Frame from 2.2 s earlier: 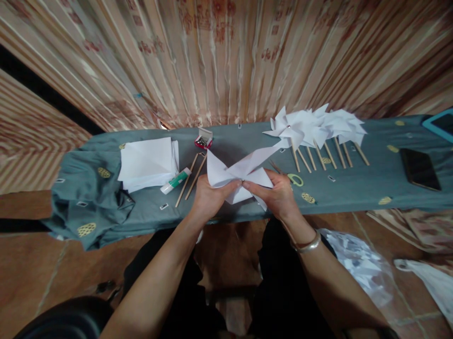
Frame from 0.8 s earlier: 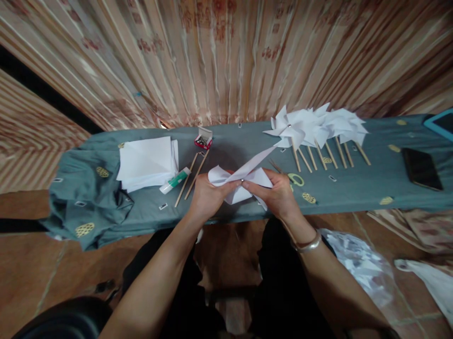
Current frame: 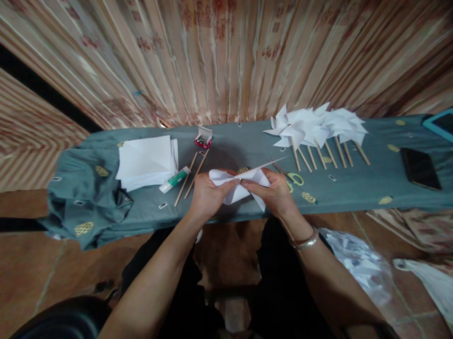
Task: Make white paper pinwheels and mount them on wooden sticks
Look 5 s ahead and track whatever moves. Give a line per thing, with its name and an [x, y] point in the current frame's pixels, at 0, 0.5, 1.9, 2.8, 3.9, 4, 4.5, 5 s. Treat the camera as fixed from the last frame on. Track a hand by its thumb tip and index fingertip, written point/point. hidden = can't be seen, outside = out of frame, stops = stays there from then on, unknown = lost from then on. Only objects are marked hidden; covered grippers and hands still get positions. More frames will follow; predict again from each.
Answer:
white paper pinwheel: [241, 182] [241, 180] [256, 182] [275, 205] [265, 207] [265, 207] [265, 210] [264, 210]
thin wooden stick: [195, 176] [195, 176] hidden [214, 161] [266, 191] stops
left hand: [241, 180]/[235, 179] [241, 182]/[236, 178] [210, 163]/[212, 157] [213, 164]/[218, 159] [267, 195]/[264, 191] [266, 197]/[265, 193] [262, 199]/[263, 196] [265, 200]/[265, 200]
right hand: [240, 183]/[242, 179] [243, 183]/[244, 180] [258, 186]/[257, 187] [286, 207]/[280, 199] [283, 205]/[278, 202] [284, 205]/[278, 201] [284, 209]/[281, 202] [278, 212]/[277, 201]

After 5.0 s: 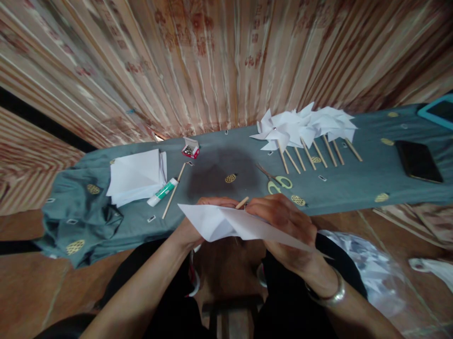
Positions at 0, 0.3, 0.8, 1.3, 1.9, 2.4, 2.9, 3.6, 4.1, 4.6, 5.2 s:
white paper pinwheel: [236, 222] [235, 222] [232, 222] [229, 224] [230, 221] [235, 207] [225, 222] [227, 223] stops
thin wooden stick: [241, 203] [241, 203] [239, 204] [237, 205] [236, 206] [233, 205] [230, 203] [232, 205] stops
left hand: [236, 212]/[241, 210] [235, 213]/[239, 209] [232, 215]/[237, 214] [230, 216]/[236, 213] [230, 217]/[234, 211] [232, 213]/[225, 210] [226, 217]/[232, 210] [225, 214]/[228, 211] [224, 213]/[230, 213] [221, 215]/[228, 210] [223, 218]/[230, 211]
right hand: [251, 223]/[244, 213] [250, 221]/[244, 213] [246, 221]/[242, 213] [243, 224]/[239, 214] [244, 213]/[237, 213] [239, 204]/[241, 211] [241, 213]/[230, 212] [238, 218]/[231, 211] [239, 221]/[231, 212] [238, 222]/[233, 214] [238, 219]/[233, 215]

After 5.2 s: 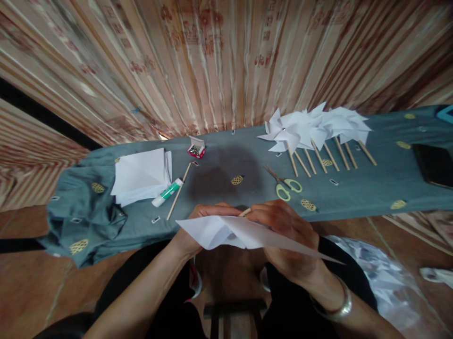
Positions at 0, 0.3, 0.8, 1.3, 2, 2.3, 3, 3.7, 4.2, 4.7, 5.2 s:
white paper pinwheel: [237, 233] [237, 233] [241, 222] [235, 200] [227, 199] [227, 198] [227, 196] [227, 197] [227, 199] [223, 215] [212, 221]
thin wooden stick: [244, 213] [244, 212] [219, 234] [198, 252] [197, 245] [200, 240] [201, 236] [200, 240] [199, 242] [211, 267] [213, 264]
left hand: [236, 225]/[241, 216] [236, 224]/[241, 216] [237, 225]/[235, 221] [232, 213]/[233, 210] [226, 209]/[228, 208] [227, 209]/[227, 207] [226, 207]/[227, 205] [226, 207]/[226, 204] [226, 211]/[226, 207] [227, 230]/[225, 225] [218, 234]/[213, 232]
right hand: [251, 225]/[246, 222] [251, 226]/[246, 223] [249, 219]/[247, 224] [236, 201]/[239, 199] [228, 198]/[232, 196] [228, 198]/[231, 194] [227, 196]/[231, 194] [227, 198]/[231, 197] [228, 199]/[233, 199] [223, 216]/[226, 211] [215, 221]/[220, 219]

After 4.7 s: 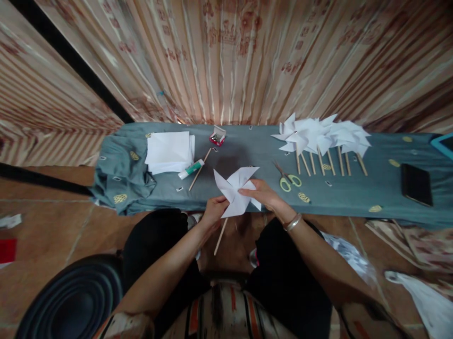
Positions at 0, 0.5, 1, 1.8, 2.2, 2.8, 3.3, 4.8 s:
white paper pinwheel: [237, 191] [226, 196] stops
left hand: [241, 201]/[237, 198] [231, 205]/[226, 204] [229, 206]/[223, 210] [229, 208]/[229, 212] [228, 207]/[228, 212] [228, 206]/[228, 212] stops
right hand: [237, 192]/[238, 189] [229, 196]/[232, 195] [229, 195]/[230, 196] [229, 195]/[230, 195] [229, 194]/[230, 196] [230, 194]/[232, 196] [228, 194]/[231, 195] [227, 198]/[232, 194]

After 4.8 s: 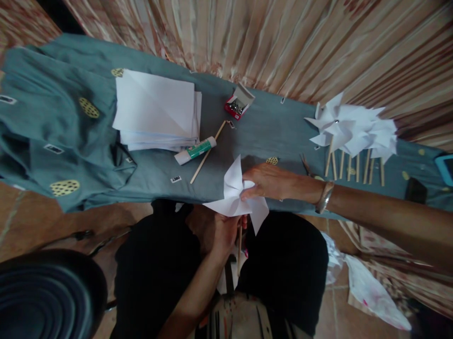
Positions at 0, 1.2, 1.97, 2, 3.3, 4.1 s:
white paper pinwheel: [239, 196] [239, 195] [237, 194] [237, 194] [244, 196] [259, 185]
thin wooden stick: [240, 237] [238, 237] [238, 236] [238, 236] [245, 240] [254, 231]
left hand: [248, 208]/[244, 214] [245, 208]/[242, 216] [244, 210]/[241, 218] [244, 210]/[241, 218] [253, 209]/[248, 210] [261, 206]/[255, 204]

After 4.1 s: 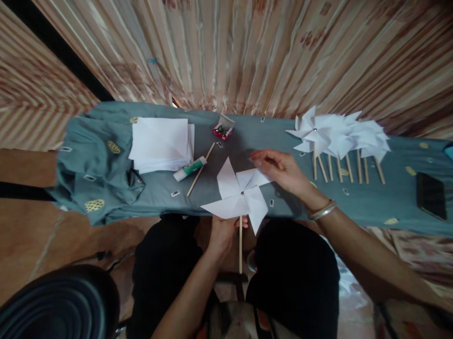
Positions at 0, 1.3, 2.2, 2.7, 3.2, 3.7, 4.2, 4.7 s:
white paper pinwheel: [242, 192] [262, 137] [260, 133] [269, 130] [282, 143] [283, 142] [286, 148] [283, 143]
thin wooden stick: [241, 234] [257, 175] [256, 177] [261, 175] [266, 182] [263, 182] [266, 185] [264, 179]
left hand: [244, 211]/[241, 209] [263, 173]/[259, 167] [264, 174]/[258, 170] [265, 181]/[261, 175] [269, 190]/[265, 183] [268, 188]/[264, 182] [271, 193]/[266, 186] [267, 188]/[264, 183]
right hand: [255, 162]/[252, 165] [251, 190]/[248, 192] [253, 190]/[250, 190] [267, 185]/[263, 188] [301, 166]/[301, 164] [283, 179]/[275, 183] [307, 165]/[304, 159] [288, 177]/[280, 185]

